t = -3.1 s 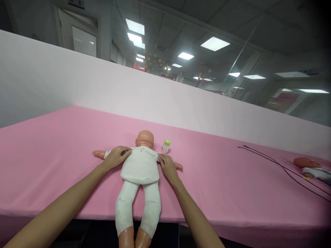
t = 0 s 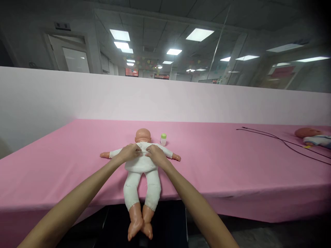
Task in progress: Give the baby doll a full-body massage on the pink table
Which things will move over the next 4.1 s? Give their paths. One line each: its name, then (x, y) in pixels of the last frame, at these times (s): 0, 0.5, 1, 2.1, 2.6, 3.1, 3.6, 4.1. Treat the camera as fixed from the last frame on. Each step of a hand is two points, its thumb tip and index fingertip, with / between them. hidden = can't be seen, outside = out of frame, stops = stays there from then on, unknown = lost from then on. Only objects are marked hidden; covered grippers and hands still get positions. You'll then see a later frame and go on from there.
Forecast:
right hand: (147, 153)/(145, 154) (148, 160)/(148, 164) (149, 147)/(148, 147) unknown

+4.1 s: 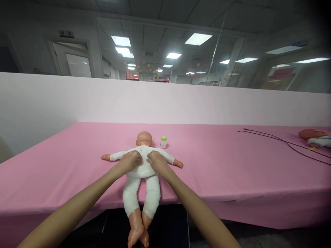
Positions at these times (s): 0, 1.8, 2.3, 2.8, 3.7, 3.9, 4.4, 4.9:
right hand: (148, 157)/(147, 159) (148, 156)/(148, 159) (147, 163)/(147, 167) (149, 168)/(148, 170) (149, 165)/(149, 168) (150, 153)/(151, 156) (150, 152)/(150, 153) (149, 150)/(150, 152)

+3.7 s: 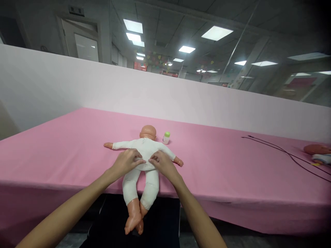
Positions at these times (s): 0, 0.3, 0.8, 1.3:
left hand: (144, 158)/(141, 161) (144, 146)/(142, 145) (144, 146)/(141, 148) (142, 143)/(141, 144)
right hand: (150, 159)/(150, 162) (153, 148)/(153, 150) (153, 147)/(152, 148) (151, 145)/(152, 146)

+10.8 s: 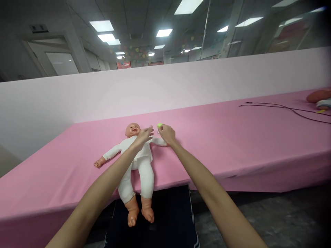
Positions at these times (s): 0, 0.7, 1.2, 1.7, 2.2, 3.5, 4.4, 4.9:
left hand: (151, 125)/(154, 128) (146, 119)/(155, 120) (126, 156)/(142, 149) (116, 194)/(132, 172) (113, 145)/(125, 141) (131, 124)/(132, 129) (131, 124)/(130, 132) (135, 135)/(132, 128)
right hand: (160, 129)/(160, 130) (149, 127)/(150, 121) (99, 199)/(115, 156) (103, 229)/(115, 182) (127, 170)/(124, 165) (137, 124)/(137, 127) (138, 124)/(137, 127) (134, 135)/(135, 126)

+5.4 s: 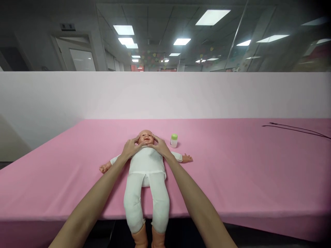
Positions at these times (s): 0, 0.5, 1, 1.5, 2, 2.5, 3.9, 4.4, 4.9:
left hand: (144, 142)/(142, 137) (144, 142)/(142, 137) (140, 143)/(139, 138) (114, 168)/(109, 168) (116, 147)/(114, 148) (138, 162)/(143, 164) (113, 149)/(111, 151) (136, 162)/(138, 161) (115, 150)/(113, 149)
right hand: (148, 144)/(150, 133) (148, 143)/(149, 133) (153, 140)/(150, 139) (180, 154)/(180, 159) (178, 148)/(181, 153) (153, 164)/(150, 164) (178, 147)/(179, 150) (156, 163)/(153, 162) (174, 148)/(175, 149)

